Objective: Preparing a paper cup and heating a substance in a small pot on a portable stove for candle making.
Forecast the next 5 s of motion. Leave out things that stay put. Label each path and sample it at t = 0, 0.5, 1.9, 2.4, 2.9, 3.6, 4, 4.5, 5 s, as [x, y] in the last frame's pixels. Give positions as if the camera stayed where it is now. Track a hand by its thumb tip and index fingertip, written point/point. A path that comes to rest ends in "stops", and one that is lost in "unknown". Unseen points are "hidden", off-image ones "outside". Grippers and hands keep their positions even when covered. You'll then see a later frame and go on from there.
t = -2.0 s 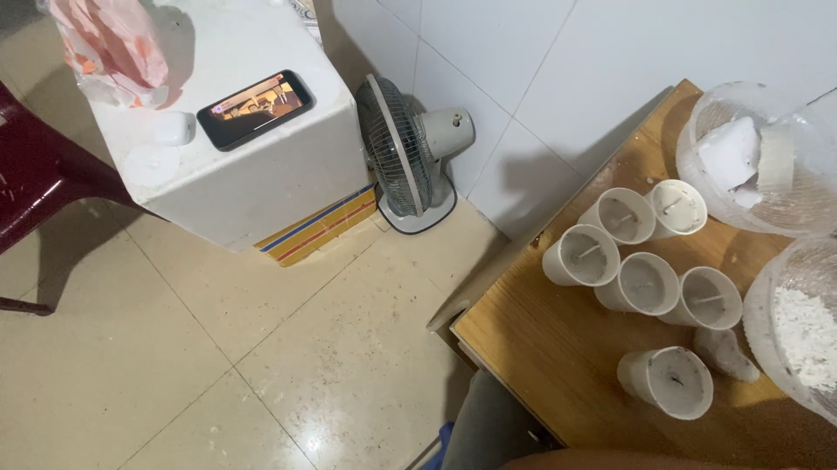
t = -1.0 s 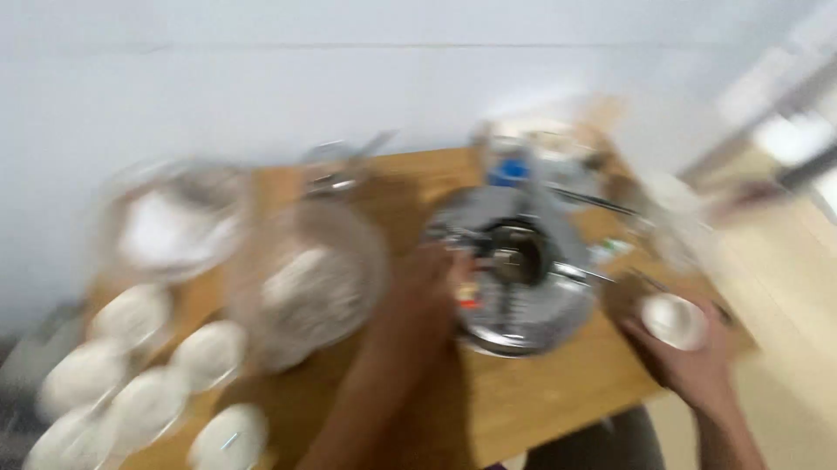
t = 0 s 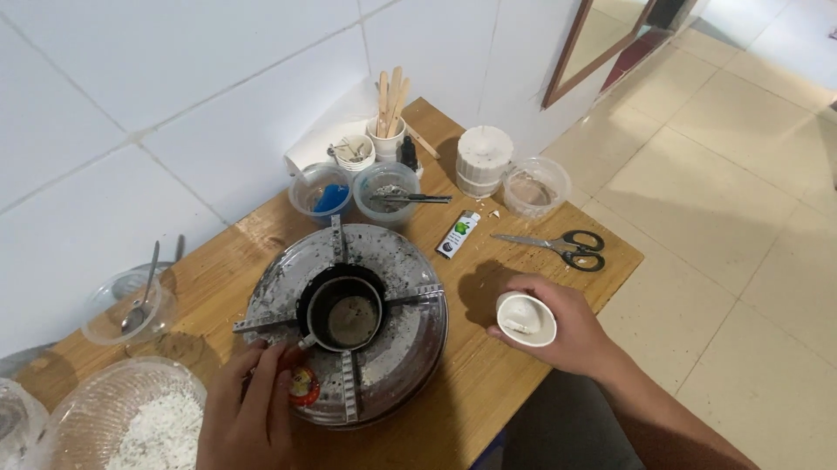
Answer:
white paper cup with wax: [526, 320] [534, 324] [553, 319] [550, 324] [555, 326] [540, 314] [541, 307] [548, 313] [555, 328]
right hand: [492, 338]/[503, 294] [504, 324]/[512, 300] [502, 324]/[514, 293] [500, 326]/[515, 315] [518, 332]/[527, 321] [502, 329]/[515, 290] [502, 328]/[508, 284] [510, 334]/[523, 293] [514, 341]/[525, 313]

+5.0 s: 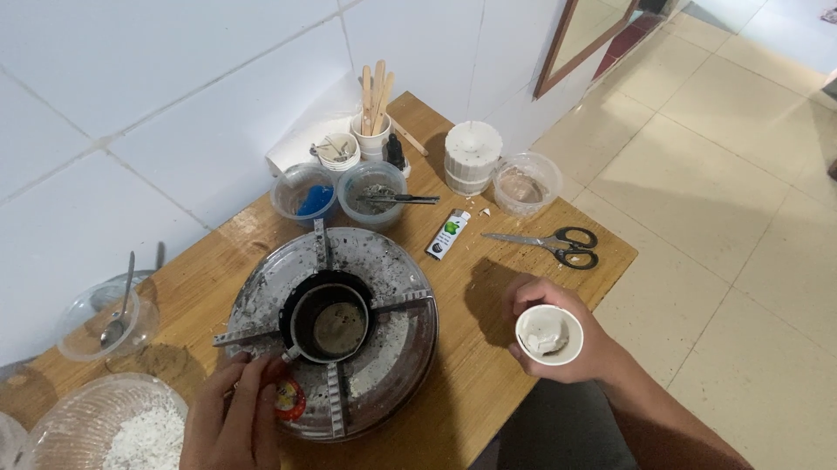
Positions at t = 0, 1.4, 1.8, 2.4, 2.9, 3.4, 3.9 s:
white paper cup with wax: [548, 334] [528, 323] [528, 318] [541, 319] [544, 320] [537, 321] [535, 324]
right hand: [507, 348]/[517, 319] [494, 338]/[505, 295] [498, 333]/[512, 290] [508, 340]/[526, 295] [509, 338]/[530, 301] [498, 336]/[516, 301] [493, 340]/[503, 313]

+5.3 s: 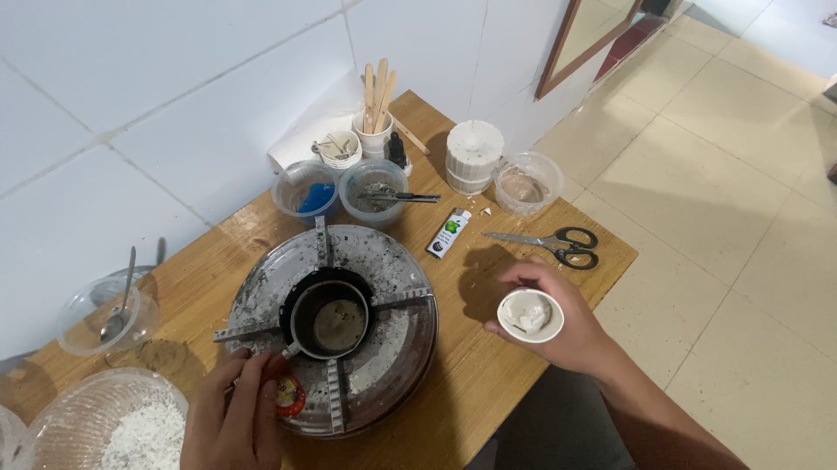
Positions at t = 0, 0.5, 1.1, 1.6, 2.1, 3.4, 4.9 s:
small metal pot with wooden handle: [330, 319] [330, 319] [329, 318] [329, 319] [328, 319] [330, 318] [310, 310]
left hand: [268, 383]/[267, 355] [265, 383]/[268, 356] [264, 381]/[269, 355] [266, 383]/[269, 354] [267, 383]/[268, 353] [267, 383]/[267, 355] [242, 386]/[241, 356]
right hand: [489, 331]/[501, 281] [495, 323]/[504, 279] [508, 328]/[525, 284] [514, 333]/[528, 292] [507, 334]/[518, 291] [482, 344]/[489, 309] [478, 341]/[486, 308]

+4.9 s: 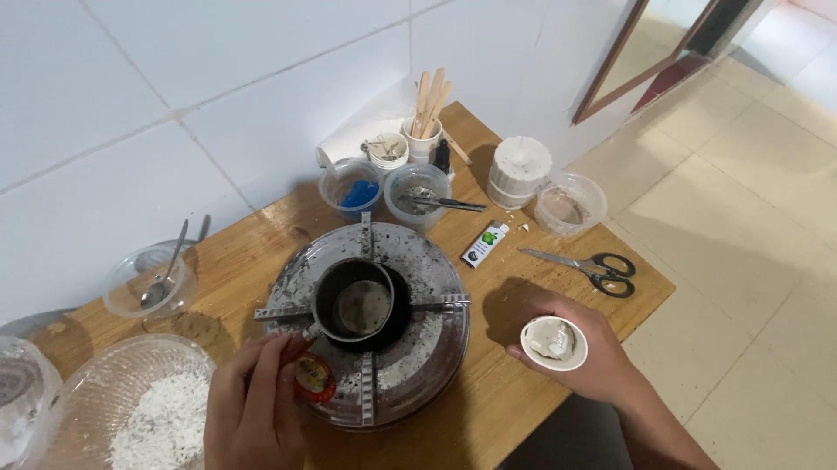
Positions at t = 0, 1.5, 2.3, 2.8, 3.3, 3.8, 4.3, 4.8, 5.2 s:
white paper cup with wax: [553, 343] [447, 331] [373, 315] [356, 285] [346, 283] [498, 264] [503, 261] [460, 347] [443, 379]
small metal pot with wooden handle: [354, 300] [317, 270] [250, 262] [247, 261] [247, 267] [340, 270] [398, 248] [398, 244] [402, 239]
round metal portable stove: [368, 324] [342, 294] [293, 272] [275, 248] [271, 245] stops
left hand: [284, 365]/[286, 336] [241, 376]/[226, 343] [170, 392]/[144, 366] [163, 395]/[143, 367] [164, 398]/[145, 369] [292, 373]/[275, 334] [400, 305]/[387, 281] [380, 301]/[366, 281] [351, 339]/[343, 312]
right hand: [509, 354]/[522, 322] [413, 354]/[447, 318] [340, 339]/[388, 307] [332, 310]/[364, 270] [320, 310]/[343, 257] [462, 295]/[478, 273] [464, 289]/[477, 251] [449, 374]/[431, 341] [426, 424]/[420, 373]

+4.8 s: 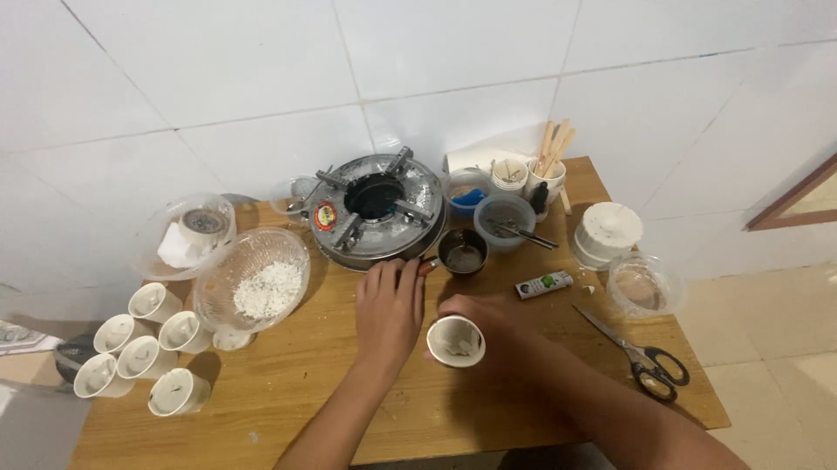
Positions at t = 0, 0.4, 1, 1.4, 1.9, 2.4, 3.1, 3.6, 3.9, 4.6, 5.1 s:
white paper cup with wax: [455, 342] [426, 352] [420, 322] [402, 313] [401, 326] [392, 317] [379, 316] [382, 312] [375, 315] [361, 309] [361, 297]
slim utility knife: [523, 234] [523, 234] [523, 234] [523, 234] [523, 234] [523, 234] [523, 234] [515, 229] [526, 213] [535, 152] [488, 186]
left hand: [419, 281]/[416, 262] [376, 284]/[379, 264] [409, 328]/[400, 282] [400, 321]/[389, 273] [396, 325]/[393, 285] [403, 325]/[396, 288] [402, 335]/[396, 303] [391, 326]/[388, 297] [382, 322]/[372, 298] [380, 310]/[357, 288] [373, 318]/[355, 272]
right hand: [436, 356]/[436, 325] [398, 375]/[412, 338] [403, 345]/[415, 294] [425, 336]/[421, 286] [421, 357]/[418, 304] [412, 346]/[405, 292] [398, 335]/[389, 292] [497, 226]/[525, 219] [514, 209]/[523, 206] [507, 193]/[517, 180] [471, 229]/[460, 203]

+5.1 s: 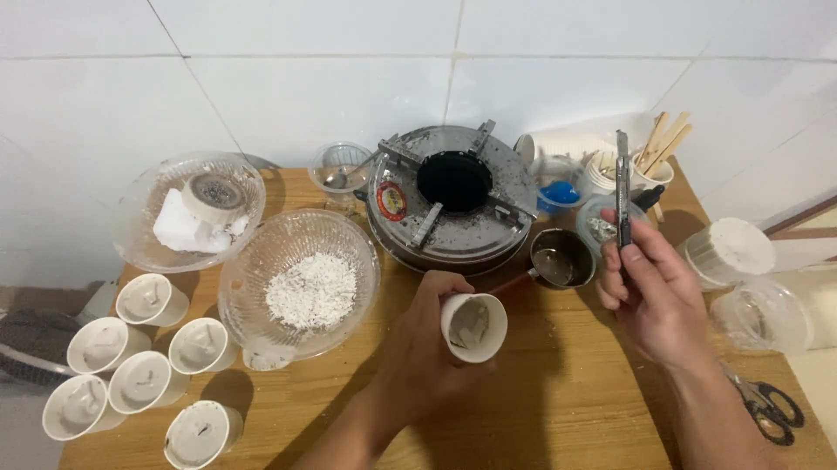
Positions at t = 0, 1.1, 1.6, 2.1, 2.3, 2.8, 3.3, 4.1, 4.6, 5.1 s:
white paper cup with wax: [473, 328] [432, 301] [436, 298] [431, 294] [429, 294] [431, 302] [428, 306] [445, 316] [448, 320] [450, 323]
slim utility knife: [623, 192] [596, 255] [519, 274] [489, 263] [491, 259] [489, 265] [505, 277] [507, 279] stops
left hand: [489, 357]/[466, 294] [452, 313]/[419, 262] [451, 304]/[427, 261] [445, 300]/[422, 260] [438, 298]/[421, 259] [442, 304]/[414, 262] [453, 306]/[421, 267] [465, 340]/[447, 281] [470, 345]/[452, 291] [478, 345]/[459, 296]
right hand: [625, 251]/[603, 213] [694, 241]/[667, 248] [513, 279]/[508, 265] [486, 269]/[477, 259] [488, 264]/[481, 249] [480, 273]/[465, 261] [486, 283]/[446, 289] [492, 284]/[462, 286] [488, 295]/[466, 301] [496, 306]/[466, 302]

